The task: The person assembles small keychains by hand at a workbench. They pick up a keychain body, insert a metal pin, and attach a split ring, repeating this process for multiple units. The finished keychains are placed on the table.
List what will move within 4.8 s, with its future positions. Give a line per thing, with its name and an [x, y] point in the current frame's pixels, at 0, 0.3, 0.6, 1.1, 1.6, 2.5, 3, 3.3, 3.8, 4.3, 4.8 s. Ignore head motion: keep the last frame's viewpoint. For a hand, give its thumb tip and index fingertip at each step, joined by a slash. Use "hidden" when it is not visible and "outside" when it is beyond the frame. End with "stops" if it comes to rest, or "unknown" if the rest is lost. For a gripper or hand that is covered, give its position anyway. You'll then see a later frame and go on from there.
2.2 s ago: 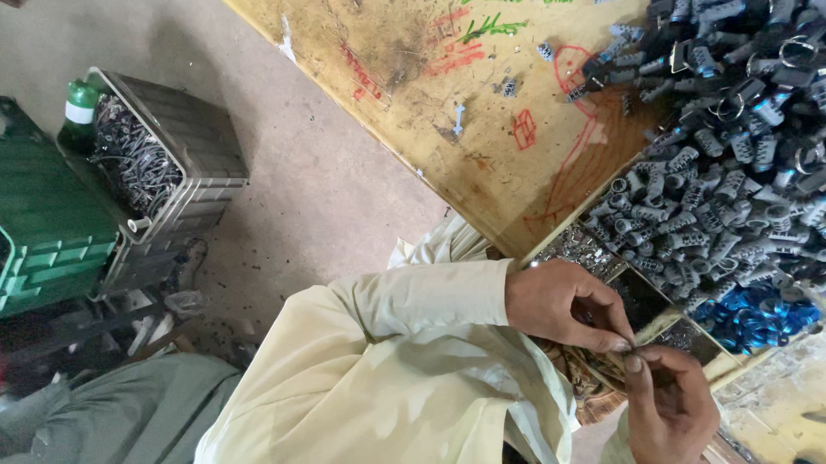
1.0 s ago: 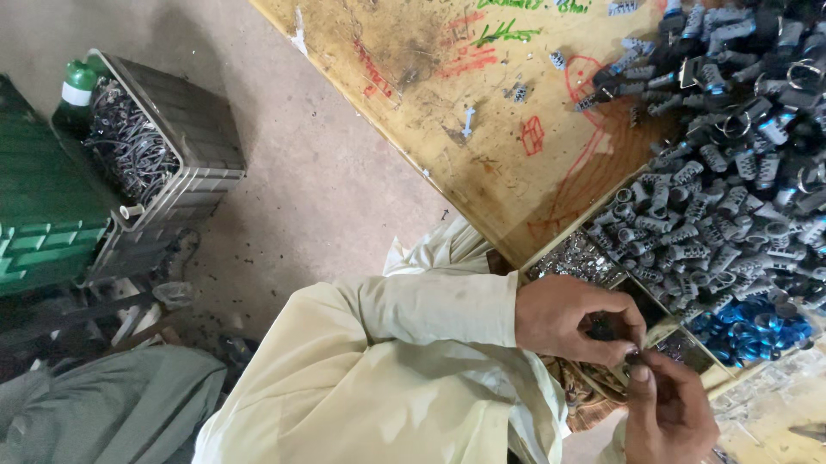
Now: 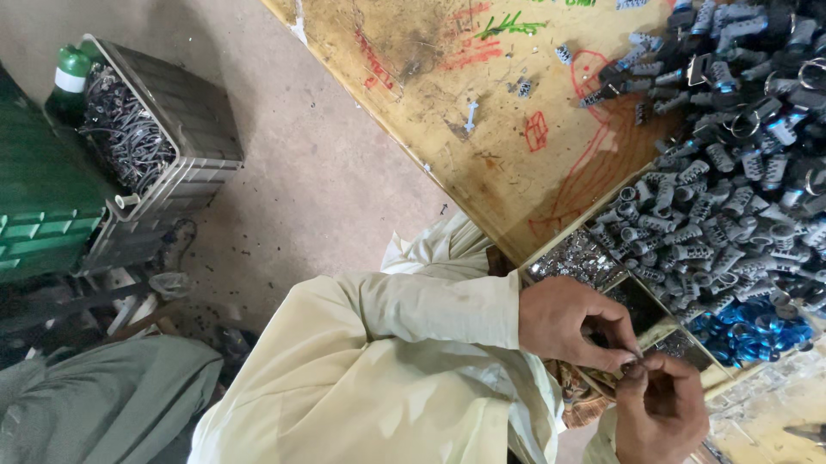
stack of small metal wafers: [636, 361] [635, 355] [632, 352] [646, 379] [665, 371] [664, 356] [633, 360] [637, 357] [627, 351] [622, 343] [630, 338]
left hand: [622, 370]/[623, 355] [618, 367]/[625, 345] [620, 358]/[633, 350] [627, 389]/[639, 372] [650, 367]/[655, 374] [653, 354]/[658, 357] [618, 358]/[626, 359] [616, 349]/[625, 355] [608, 347]/[615, 349] [608, 340]/[619, 341] [609, 335]/[619, 338]
right hand: [636, 370]/[643, 367] [636, 361]/[640, 359] [675, 378]/[682, 372] [666, 383]/[677, 390] [652, 384]/[681, 394] [659, 374]/[677, 380] [645, 375]/[658, 367] [641, 371]/[662, 368] [639, 369]/[656, 364] [639, 363]/[652, 359] [636, 355]/[658, 347]

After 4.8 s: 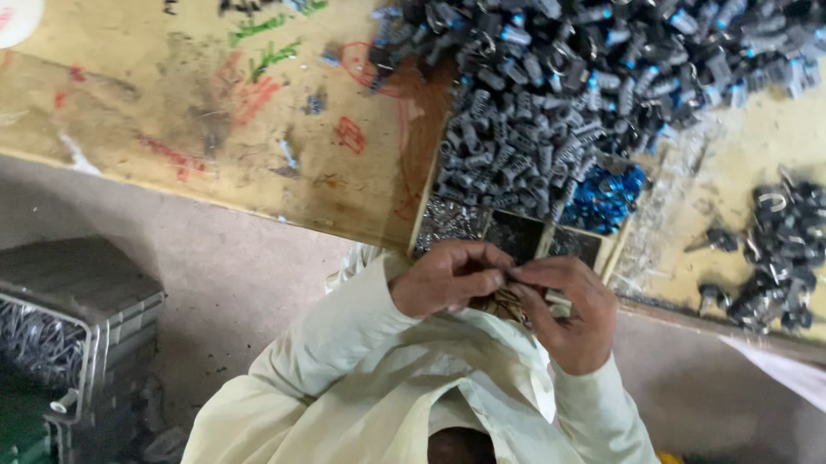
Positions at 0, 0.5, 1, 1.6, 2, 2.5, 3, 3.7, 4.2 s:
grey lock cylinder: hidden [557, 199] [532, 290] [523, 294] [522, 285] [514, 277] [540, 293] stops
stack of small metal wafers: [507, 273] [502, 272] [519, 288] [512, 287] hidden hidden hidden hidden hidden
left hand: [494, 280]/[507, 276] [495, 277]/[498, 266] [511, 291]/[514, 278] [503, 293]/[496, 279] [503, 289]/[496, 275] [499, 296]/[491, 273] [528, 303]/[540, 282] [517, 306]/[532, 288] [526, 306]/[541, 288]
right hand: [516, 285]/[521, 270] [555, 211]/[579, 197] [525, 306]/[538, 283] [529, 298]/[540, 280] [531, 291]/[540, 272] [535, 297]/[532, 275] [525, 294]/[556, 292] [630, 219]/[650, 208] [628, 223]/[652, 209]

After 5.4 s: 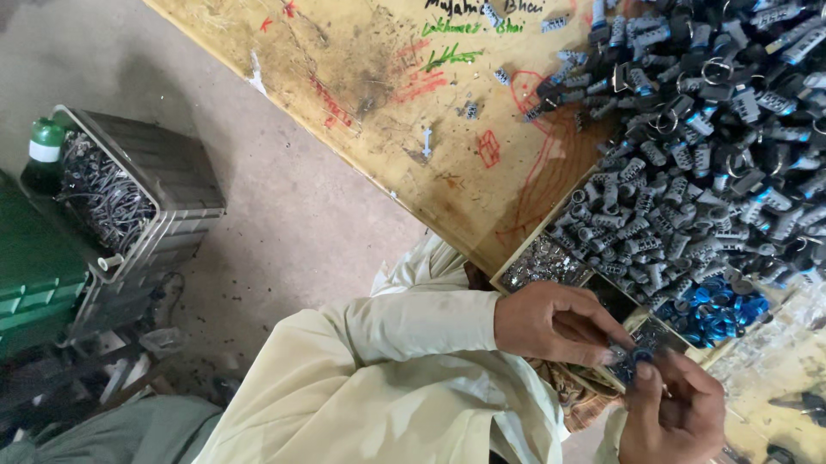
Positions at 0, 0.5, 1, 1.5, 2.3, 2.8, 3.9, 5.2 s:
grey lock cylinder: [618, 354] [607, 387] [627, 399] [622, 358] [621, 357] [596, 356] [590, 383] hidden
blue metal cap: [640, 356] [616, 391] [641, 410] [637, 372] [636, 371] [643, 370] hidden hidden
black keys on a ring: hidden hidden hidden hidden hidden [647, 373] [634, 386] hidden
left hand: [601, 361]/[616, 348] [594, 397]/[623, 381] [611, 413]/[632, 400] [612, 381]/[631, 367] [615, 381]/[633, 367] [627, 370]/[646, 364] [622, 389]/[637, 384] [581, 309]/[590, 298]
right hand: [646, 373]/[664, 365] [626, 394]/[640, 370] [656, 402]/[667, 386] [737, 387]/[758, 385] [817, 398]/outside [672, 396]/[689, 403] [651, 411]/[686, 423] [609, 332]/[630, 320]

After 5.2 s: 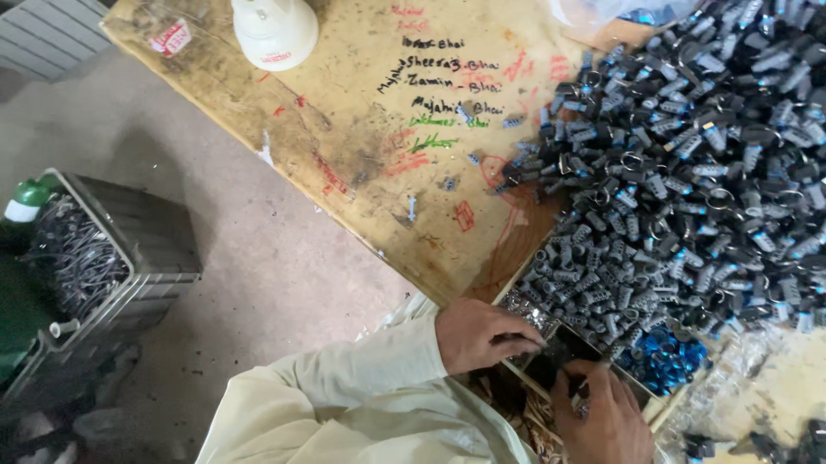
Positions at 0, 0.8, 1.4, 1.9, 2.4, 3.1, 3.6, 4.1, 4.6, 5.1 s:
stack of small metal wafers: hidden [571, 387] [578, 397] [576, 406] [568, 406] [576, 389] [603, 396] [596, 390] [594, 392] [597, 397]
left hand: [532, 351]/[540, 343] [549, 383]/[563, 373] [560, 392]/[568, 388] [558, 400]/[566, 395] [551, 407]/[560, 398] [564, 396]/[569, 385] [594, 392]/[603, 402] [584, 393]/[592, 389] [583, 395]/[592, 390] [585, 387]/[594, 398]
right hand: [560, 381]/[577, 369] [564, 393]/[581, 384] [588, 414]/[586, 408] [582, 418]/[582, 409] [571, 416]/[581, 417] [610, 418]/[625, 412] [625, 418]/[630, 424] [615, 421]/[624, 406] [615, 422]/[622, 425] [603, 410]/[618, 403]

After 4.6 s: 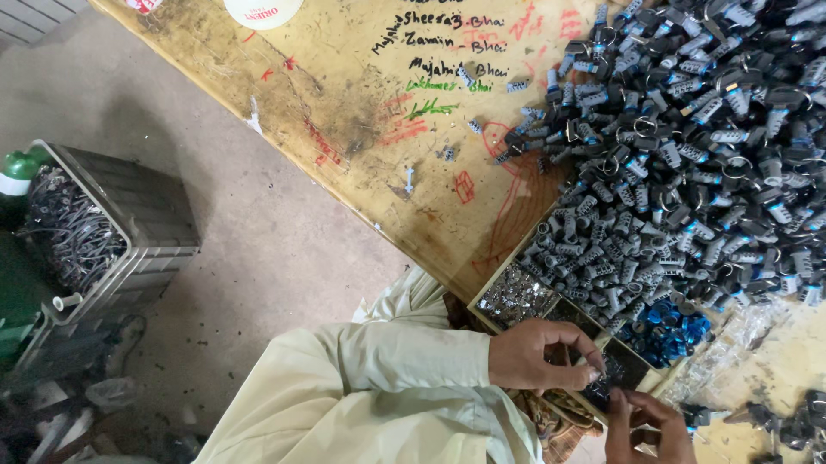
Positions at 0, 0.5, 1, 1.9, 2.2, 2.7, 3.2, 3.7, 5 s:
grey lock cylinder: hidden hidden hidden hidden hidden hidden hidden [613, 354] [606, 392]
stack of small metal wafers: [599, 375] [601, 376] [600, 368] [603, 364] [594, 363] [575, 387] [562, 343] [574, 355] hidden
left hand: [588, 379]/[597, 371] [589, 367]/[597, 377] [586, 364]/[595, 378] [585, 366]/[596, 374] [581, 365]/[588, 368] [562, 382]/[570, 384] [548, 348]/[555, 349] [566, 352]/[568, 346] [592, 395]/[608, 376]
right hand: [616, 397]/[623, 400] [607, 389]/[622, 383] [601, 384]/[616, 378] [598, 378]/[614, 371] [596, 379]/[610, 365] [577, 394]/[587, 386] [578, 367]/[588, 351] [610, 369]/[636, 367] [587, 389]/[616, 386]

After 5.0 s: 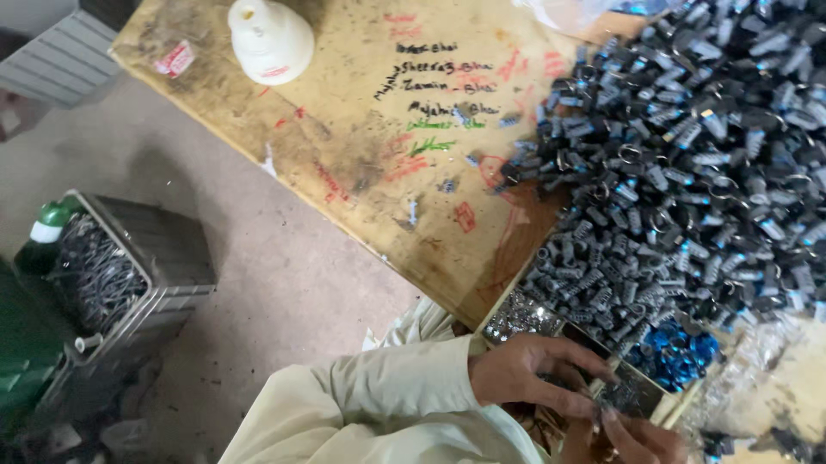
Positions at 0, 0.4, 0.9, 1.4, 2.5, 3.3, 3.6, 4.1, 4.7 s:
grey lock cylinder: [601, 410] [564, 373] [580, 400] [578, 449] [580, 396] [567, 383] [580, 396] [582, 435] [608, 440]
blue metal cap: hidden hidden hidden [668, 389] [595, 398] [594, 389] [591, 411] [585, 446] [620, 452]
left hand: [581, 410]/[596, 390] [549, 380]/[560, 369] [563, 409]/[575, 397] [538, 436]/[567, 426] [561, 400]/[579, 391] [555, 381]/[576, 378] [566, 402]/[586, 392] [578, 453]/[607, 438] [600, 455]/[623, 444]
right hand: [587, 410]/[615, 405] [647, 387]/[651, 378] [659, 388]/[663, 387] [662, 400]/[675, 404] [600, 415]/[605, 395] [591, 401]/[612, 377] [607, 418]/[624, 401] [589, 462]/[588, 454] outside

